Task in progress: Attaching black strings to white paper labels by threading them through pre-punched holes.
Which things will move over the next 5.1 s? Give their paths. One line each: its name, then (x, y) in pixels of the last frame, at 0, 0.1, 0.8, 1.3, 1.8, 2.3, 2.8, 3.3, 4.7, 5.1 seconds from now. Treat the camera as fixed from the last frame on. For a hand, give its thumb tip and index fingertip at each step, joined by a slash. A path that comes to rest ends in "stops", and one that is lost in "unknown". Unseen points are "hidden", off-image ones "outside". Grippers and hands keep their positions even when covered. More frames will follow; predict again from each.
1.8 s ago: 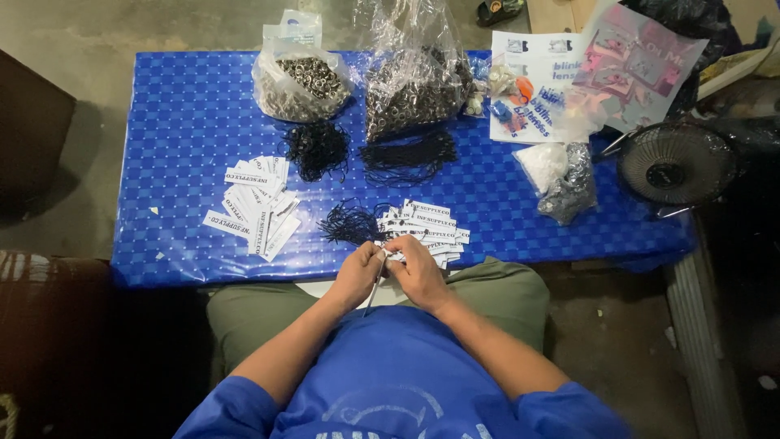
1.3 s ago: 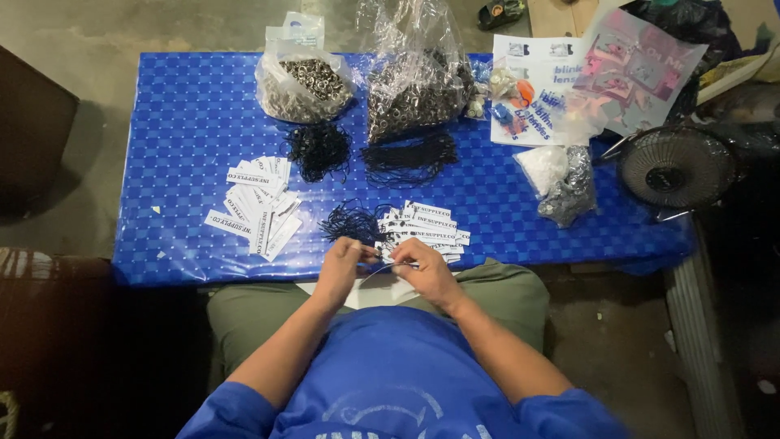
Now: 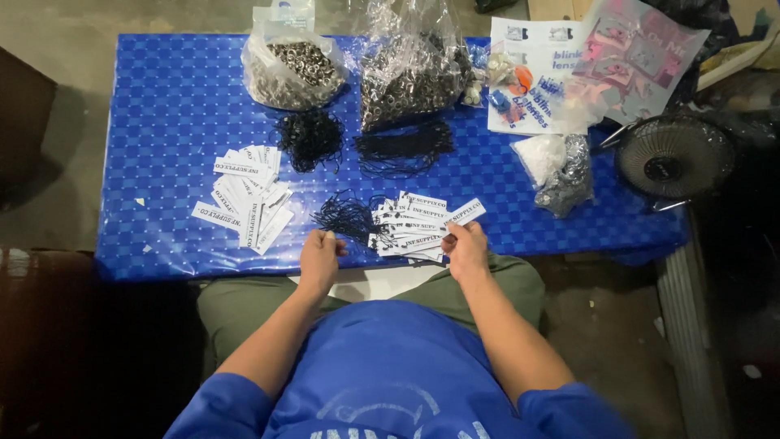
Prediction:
white paper label: (463, 215) (468, 217) (445, 232) (427, 235) hidden hidden hidden hidden hidden hidden
black string: (422, 229) (425, 230) (397, 234) hidden hidden hidden hidden hidden hidden hidden
black string: hidden hidden hidden hidden hidden (425, 179) (434, 170) (436, 160) (407, 224) (386, 241)
left hand: (328, 235)/(335, 241) (333, 229)/(342, 239) (318, 227)/(317, 224) (360, 260)/(321, 224) (360, 262)/(324, 223) (361, 261)/(324, 224) (360, 262)/(324, 224) (358, 264)/(320, 222) (357, 230)/(358, 234) (392, 245)/(388, 256)
right hand: (450, 225)/(456, 226) (460, 221)/(463, 225) (469, 227)/(474, 225) (442, 202)/(441, 184) (439, 184)/(437, 166) (442, 186)/(446, 184) (439, 176)/(446, 177) (450, 154)/(452, 152) (455, 222)/(456, 217) (391, 253)/(386, 236)

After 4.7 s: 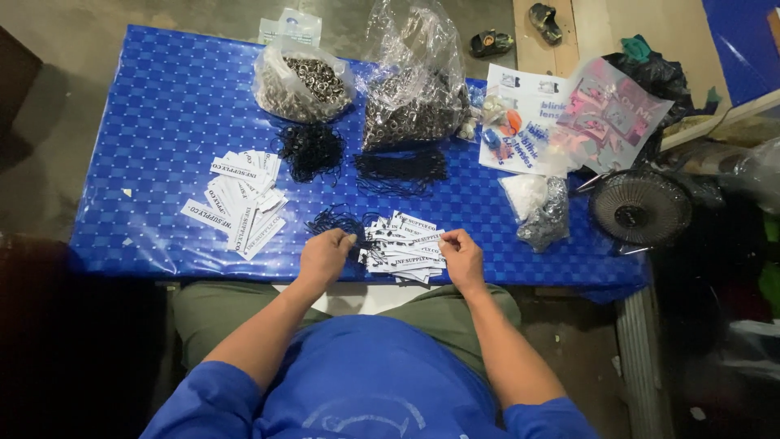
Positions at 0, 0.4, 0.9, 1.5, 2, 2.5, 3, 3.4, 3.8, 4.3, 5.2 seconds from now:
white paper label: (241, 228) (241, 228) (241, 228) (239, 213) (237, 210) (236, 208) (273, 228) (349, 241) (374, 253) (371, 289) (366, 288)
black string: (397, 240) (377, 255) (394, 264) (392, 253) (391, 255) (392, 256) (393, 257) (388, 252) (383, 243) (376, 257) (378, 259)
left hand: (349, 241)/(349, 245) (382, 259)/(376, 270) (337, 240)/(326, 241) (253, 234)/(231, 235) (243, 233)/(231, 237) (229, 219)/(226, 225) (283, 237)/(278, 241) (349, 245)/(352, 235) (376, 263)/(382, 247) (369, 260)/(374, 260) (376, 264)/(379, 258)
right hand: (443, 243)/(444, 239) (381, 267)/(378, 249) (402, 258)/(397, 263) (414, 258)/(415, 262) (409, 260)/(411, 267) (410, 262)/(413, 268) (408, 263)/(411, 269) (396, 252)/(397, 258) (383, 245)/(388, 253) (381, 256)/(385, 266) (382, 257)/(388, 268)

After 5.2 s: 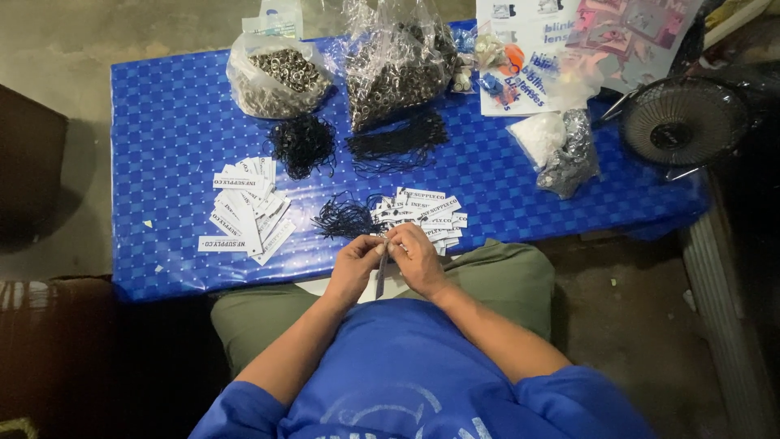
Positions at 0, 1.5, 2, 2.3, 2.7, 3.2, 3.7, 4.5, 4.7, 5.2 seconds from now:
white paper label: (380, 273) (390, 280) (391, 267) (391, 242) (397, 243) (421, 228) (425, 215) stops
black string: (385, 243) (388, 243) (378, 243) (374, 245) (357, 247) (371, 236) hidden hidden hidden hidden
black string: hidden hidden hidden hidden hidden hidden hidden (436, 172) (441, 173) (452, 186)
left hand: (386, 248)/(388, 241) (388, 250)/(389, 251) (376, 246)/(378, 249) (356, 237)/(362, 240) (315, 238)/(323, 240) (305, 244)/(313, 252) (321, 248)/(297, 226) (357, 261)/(316, 233) stops
right hand: (387, 241)/(396, 251) (394, 247)/(395, 253) (389, 251)/(382, 248) (395, 250)/(388, 227) (404, 247)/(401, 234) (418, 237)/(418, 218) (471, 201)/(475, 186) (449, 180)/(448, 170) (453, 178)/(458, 176) (465, 187)/(472, 191)

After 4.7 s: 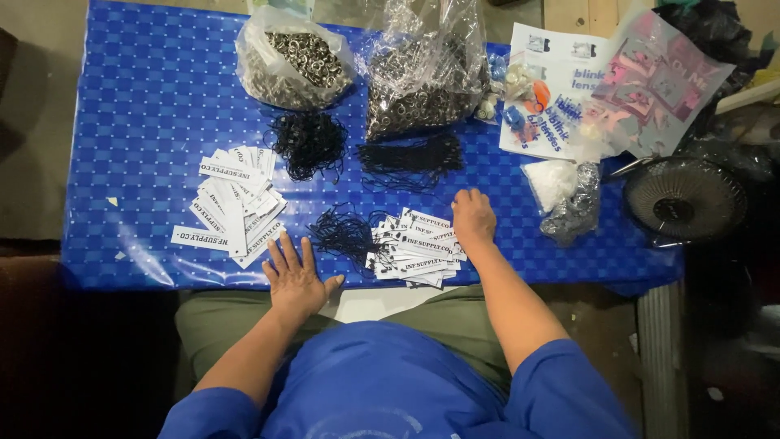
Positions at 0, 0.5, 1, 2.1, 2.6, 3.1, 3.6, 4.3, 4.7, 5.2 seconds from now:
white paper label: (234, 228) (234, 228) (234, 228) (234, 228) (234, 228) (234, 228) (234, 228) (234, 228) (198, 225) (348, 271)
black string: (444, 198) (452, 212) (422, 224) (380, 252) (380, 247) (390, 261) (385, 281) stops
left hand: (345, 278)/(303, 240) (343, 279)/(301, 238) (365, 267)/(364, 244) (335, 244)/(339, 247) (335, 243)/(338, 251) (360, 263)/(358, 265) (384, 281)/(381, 285) (265, 260)/(246, 239) (227, 246)/(209, 229) (332, 269)/(339, 245)
right hand: (454, 204)/(460, 204) (465, 215)/(471, 221) (445, 224)/(444, 219) (427, 259)/(423, 257) (425, 258)/(421, 255) (427, 262)/(421, 251) (381, 291)/(389, 292) (391, 282)/(396, 288) (392, 281)/(396, 288) (383, 289)/(388, 290)

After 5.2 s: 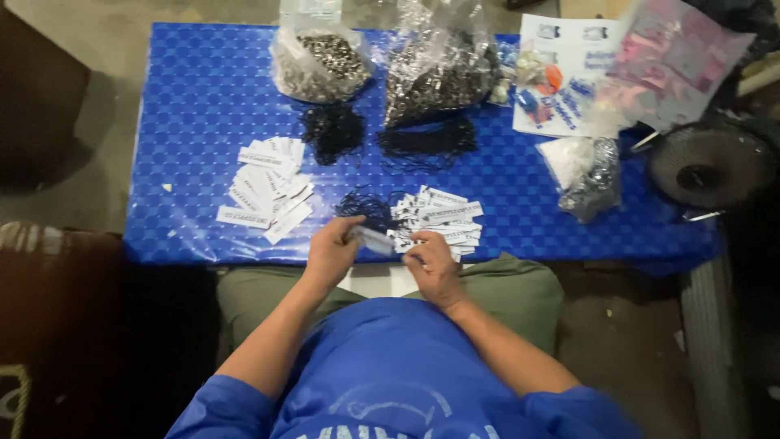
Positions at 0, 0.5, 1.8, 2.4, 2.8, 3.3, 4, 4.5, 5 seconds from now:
white paper label: (372, 239) (396, 243) (393, 274) (400, 276) (404, 277) (426, 227) (465, 217) (451, 236) (443, 237)
black string: (406, 249) (404, 247) (407, 244) (409, 243) (396, 244) (388, 245) (401, 239) (404, 244) hidden
left hand: (357, 241)/(364, 219) (400, 234)/(399, 216) (402, 251)/(403, 253) (404, 249)/(403, 250) (395, 243)/(397, 252) (350, 234)/(355, 235) (341, 240)/(346, 240) (330, 232)/(332, 231) (379, 263)/(370, 230)
right hand: (404, 253)/(409, 256) (400, 256)/(400, 260) (405, 255)/(414, 262) (408, 252)/(413, 257) (404, 254)/(394, 244) (418, 249)/(424, 248) (451, 236)/(453, 240) (446, 237)/(447, 240) (465, 215)/(467, 213)

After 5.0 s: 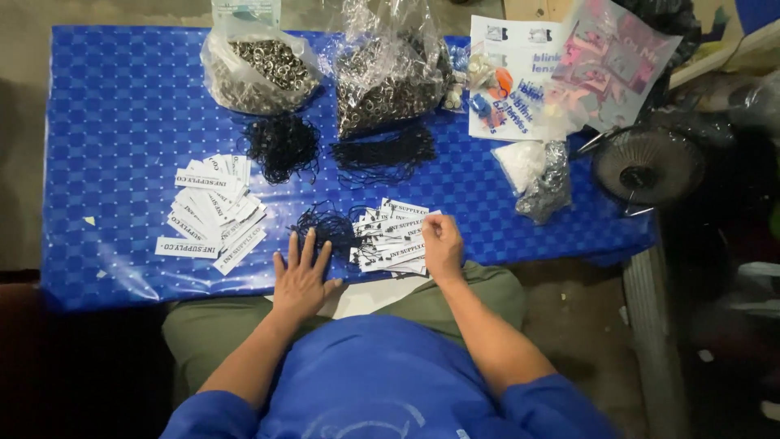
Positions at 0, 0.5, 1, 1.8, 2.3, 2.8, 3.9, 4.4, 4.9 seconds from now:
black string: hidden (388, 180) (388, 180) (409, 185) (406, 194) (381, 228) (371, 240) (385, 240) (389, 245)
left hand: (341, 281)/(329, 246) (332, 292)/(329, 244) (333, 289)/(331, 241) (333, 290)/(330, 241) (342, 297)/(330, 242) (359, 251)/(353, 234) (323, 233)/(325, 234) (340, 244)/(335, 263) (343, 255)/(346, 262)
right hand: (426, 224)/(427, 222) (422, 193)/(419, 170) (423, 195)/(421, 179) (425, 193)/(428, 193) (419, 201)/(418, 197) (397, 226)/(393, 223) (418, 244)/(419, 240) (432, 240)/(431, 234) (435, 240)/(434, 233)

